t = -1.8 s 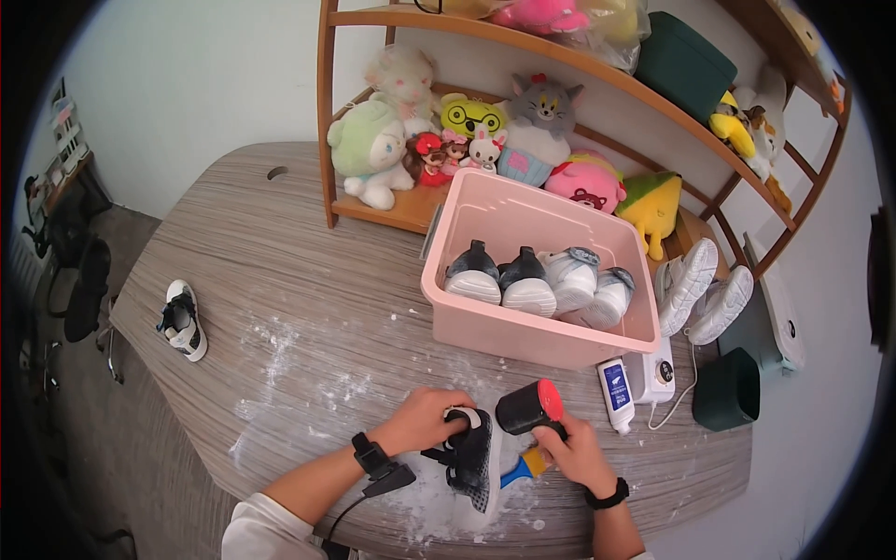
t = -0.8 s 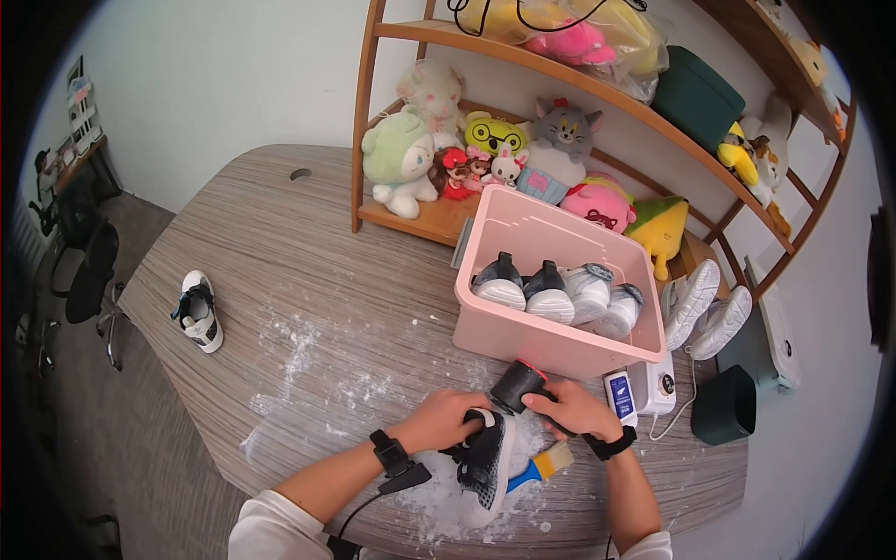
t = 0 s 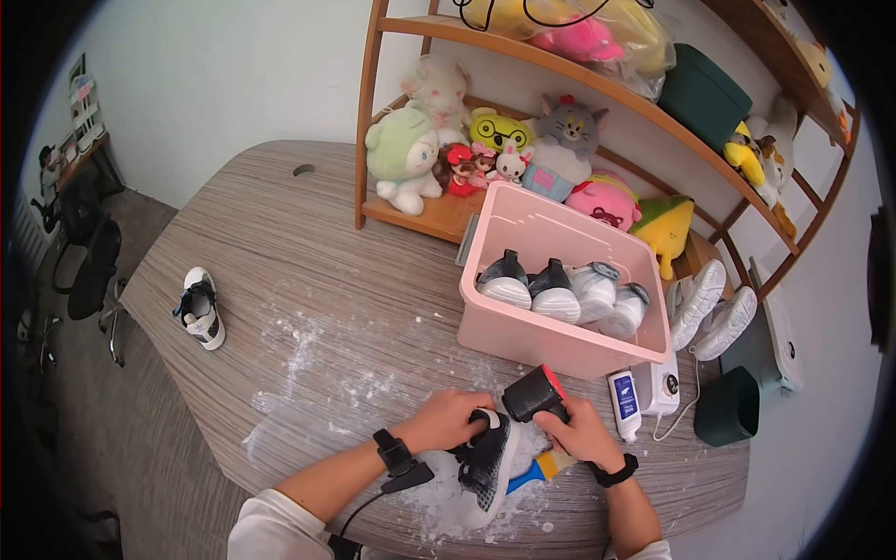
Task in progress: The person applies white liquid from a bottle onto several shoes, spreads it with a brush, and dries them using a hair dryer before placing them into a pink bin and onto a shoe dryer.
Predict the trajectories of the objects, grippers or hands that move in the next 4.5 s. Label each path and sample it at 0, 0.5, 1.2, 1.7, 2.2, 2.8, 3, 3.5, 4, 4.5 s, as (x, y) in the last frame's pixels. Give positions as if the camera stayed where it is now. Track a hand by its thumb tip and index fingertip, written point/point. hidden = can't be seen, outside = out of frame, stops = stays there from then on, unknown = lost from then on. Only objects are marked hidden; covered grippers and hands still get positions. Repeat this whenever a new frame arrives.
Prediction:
black and red hair dryer: (536, 398) (537, 442) (538, 460) (538, 489) (535, 443) (529, 383) (539, 407) (557, 448) (568, 413) (598, 399)
black and white strap sneaker: (484, 459) (483, 462) (484, 457) (484, 432) (482, 435) (495, 439) stops
left hand: (480, 422)/(491, 411) (484, 423)/(491, 411) (483, 419)/(488, 407) (472, 396)/(474, 385) stops
right hand: (535, 419)/(541, 416) (528, 472)/(545, 441) (524, 491)/(544, 460) (532, 516)/(546, 481) (523, 474)/(541, 445) (516, 411)/(540, 395) (526, 435)/(546, 418) (544, 475)/(564, 456) (566, 434)/(583, 416) (595, 422)/(611, 408)

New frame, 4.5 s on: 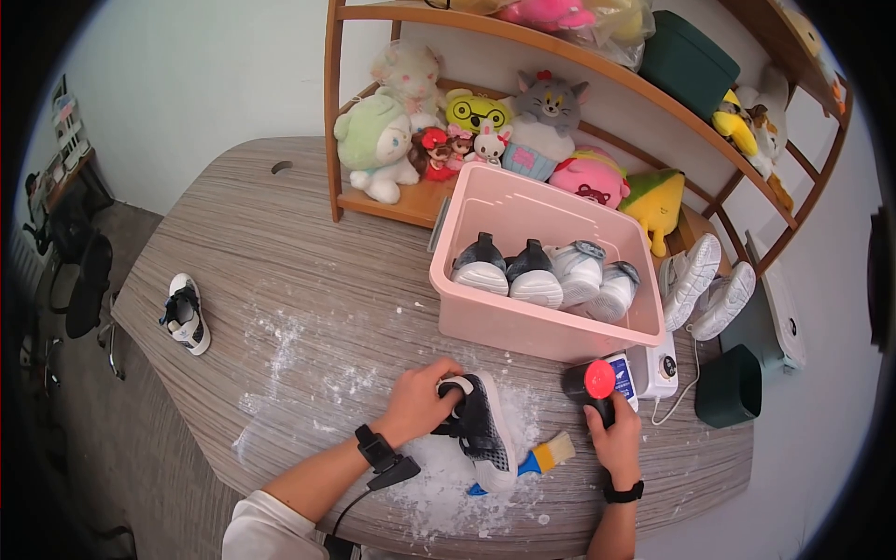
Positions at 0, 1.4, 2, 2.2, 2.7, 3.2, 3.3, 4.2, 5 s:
black and white strap sneaker: (480, 427) (482, 409) (496, 409) (510, 414) (504, 424) stops
white sneaker with green tab: (689, 281) (689, 281) (689, 281) (689, 281) (689, 281) (689, 281) (689, 281) (691, 281) (724, 258)
white sneaker with green tab: (722, 301) (722, 301) (722, 301) (722, 301) (722, 301) (722, 301) (722, 301) (723, 296) (757, 281)
left hand: (459, 389)/(459, 374) (449, 378)/(453, 359) (457, 394)/(475, 364) (474, 412)/(487, 376) (469, 418)/(466, 403) (472, 384)/(468, 384) (490, 379)/(484, 372) (712, 276)/(695, 238) (748, 241)/(738, 221)
right hand: (587, 410)/(605, 394) (592, 421)/(617, 403) (521, 437)/(546, 397) (550, 417)/(570, 389) (537, 402)/(548, 391) (697, 359)/(712, 348) (721, 340)/(737, 330) (705, 321)/(727, 317) (742, 316)/(770, 302)

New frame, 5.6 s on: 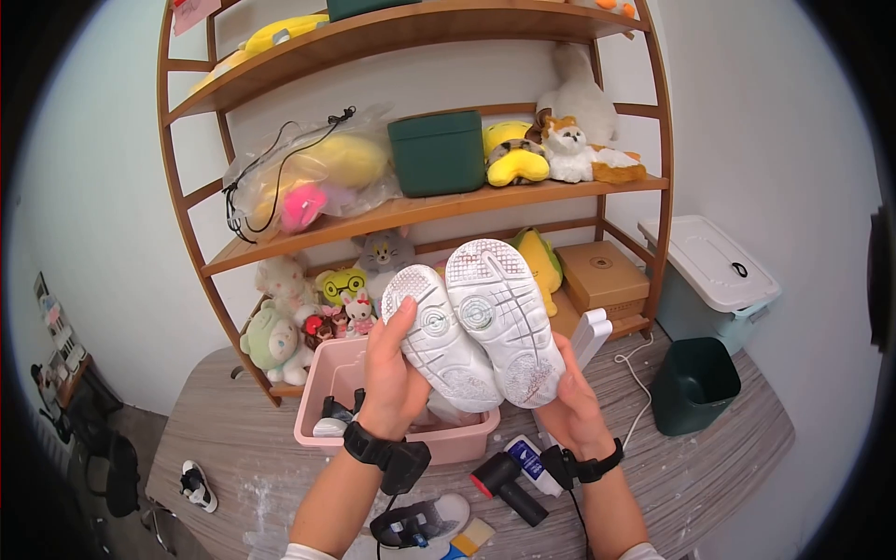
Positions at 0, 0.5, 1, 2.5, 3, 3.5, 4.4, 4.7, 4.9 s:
white sneaker with green tab: (438, 337) (429, 368) (434, 378) (325, 373) (337, 386) (346, 388) stops
white sneaker with green tab: (504, 322) (494, 348) (464, 361) (371, 370) (386, 383) (390, 390) (379, 380) stops
left hand: (404, 302)/(429, 285) (399, 325)/(421, 310) (348, 397)/(337, 382) (365, 422)/(352, 401) (364, 421)/(350, 401) stops
right hand: (565, 373)/(534, 326) (562, 408)/(496, 352) (494, 437)/(484, 379) (296, 372)/(353, 350) (319, 367)/(355, 367) (341, 384)/(352, 375) (390, 400)/(416, 377) (397, 415)/(403, 394) (401, 412)/(407, 394)

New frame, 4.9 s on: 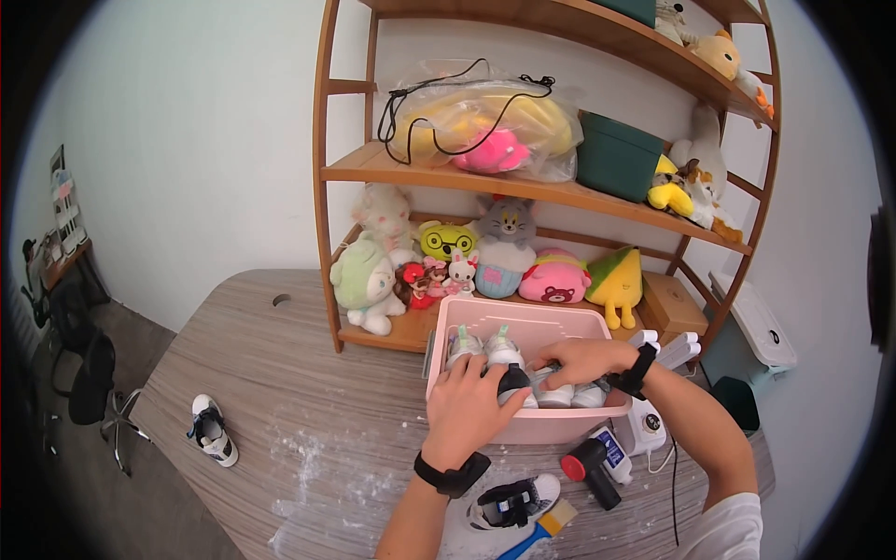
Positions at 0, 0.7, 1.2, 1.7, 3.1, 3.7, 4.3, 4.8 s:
black and white strap sneaker: (511, 503) (511, 503) (511, 503) (511, 503) (506, 515) (690, 333) (654, 318) (644, 327)
black and white strap sneaker: (213, 431) (213, 431) (212, 416) (249, 432) (449, 474) (511, 481) (519, 478) (519, 478)
left hand: (523, 392)/(502, 372) (397, 352)/(396, 352) (238, 421)/(216, 405) (263, 453)/(252, 450) (454, 528)/(460, 514) (513, 533)/(515, 518) (518, 525)/(523, 511) (519, 523)/(519, 512)
right hand: (543, 387)/(538, 370) (563, 512)/(565, 495) (548, 523)/(552, 507) (543, 533)/(548, 507) (525, 546)/(519, 484) (696, 300)/(702, 302) (636, 281)/(661, 306) (631, 313)/(662, 312)

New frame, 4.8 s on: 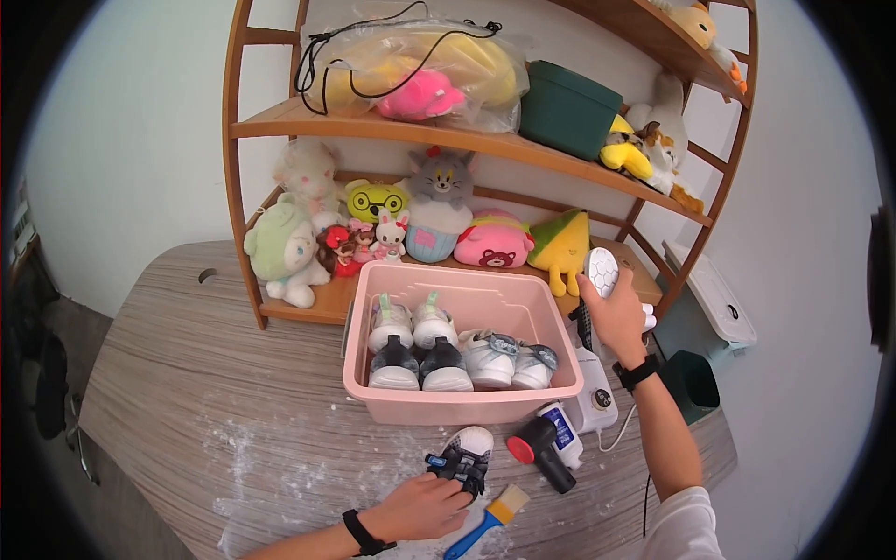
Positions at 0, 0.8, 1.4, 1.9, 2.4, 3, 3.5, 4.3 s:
black and white strap sneaker: (462, 463) (462, 463) (465, 463) (460, 459) (467, 466) (472, 479) (466, 480) (454, 474)
left hand: (466, 515)/(464, 504) (464, 515)/(465, 503) (449, 507)/(442, 502) (442, 502)/(448, 484) (448, 508)/(459, 496) (440, 507)/(458, 503) (442, 500)/(442, 447) (433, 477)/(419, 433)
right hand: (580, 281)/(615, 281) (600, 365)/(630, 342) (517, 477)/(523, 460) (471, 515)/(476, 491) (502, 489)/(500, 483) (486, 501)/(495, 487) (470, 540)/(473, 526) (470, 540)/(450, 523)

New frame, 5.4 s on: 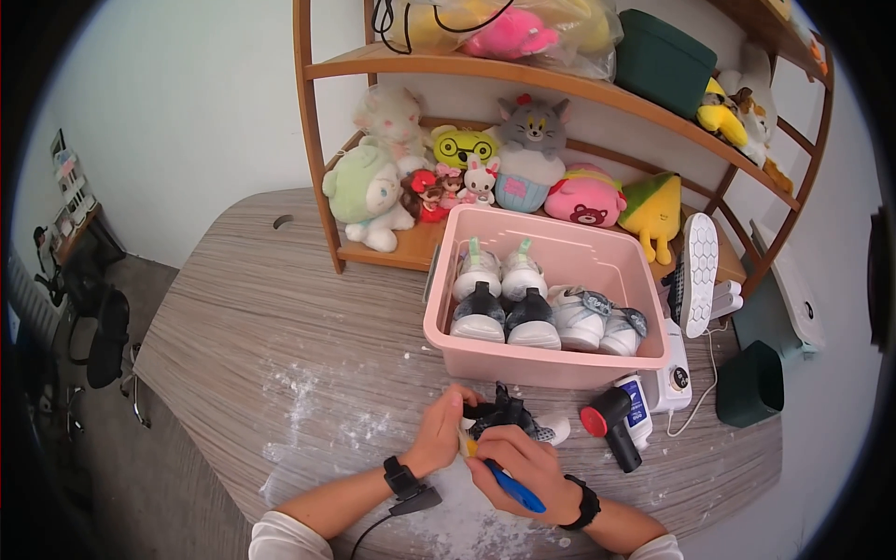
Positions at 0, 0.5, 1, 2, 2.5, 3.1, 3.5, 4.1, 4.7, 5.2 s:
blue-handled brush: (503, 479) (566, 423) (546, 416) (585, 396) (631, 383) (671, 375) (634, 393) (646, 396) (658, 395) (652, 376)
left hand: (454, 393)/(472, 403) (466, 394)/(478, 401) (455, 389)/(472, 414) (493, 422)/(475, 422) (491, 433)/(472, 422) (488, 431)/(476, 420) (478, 436)/(482, 432) (478, 438)/(491, 428) (477, 432)/(485, 426) (481, 432)/(484, 427)
right hand: (472, 466)/(483, 455) (531, 421)/(534, 412) (499, 445)/(505, 433) (547, 404)/(552, 404) (540, 422)/(539, 415) (578, 405)/(580, 414) (566, 411)/(584, 415) (550, 435)/(561, 432) (541, 435)/(548, 442) (553, 404)/(559, 415)

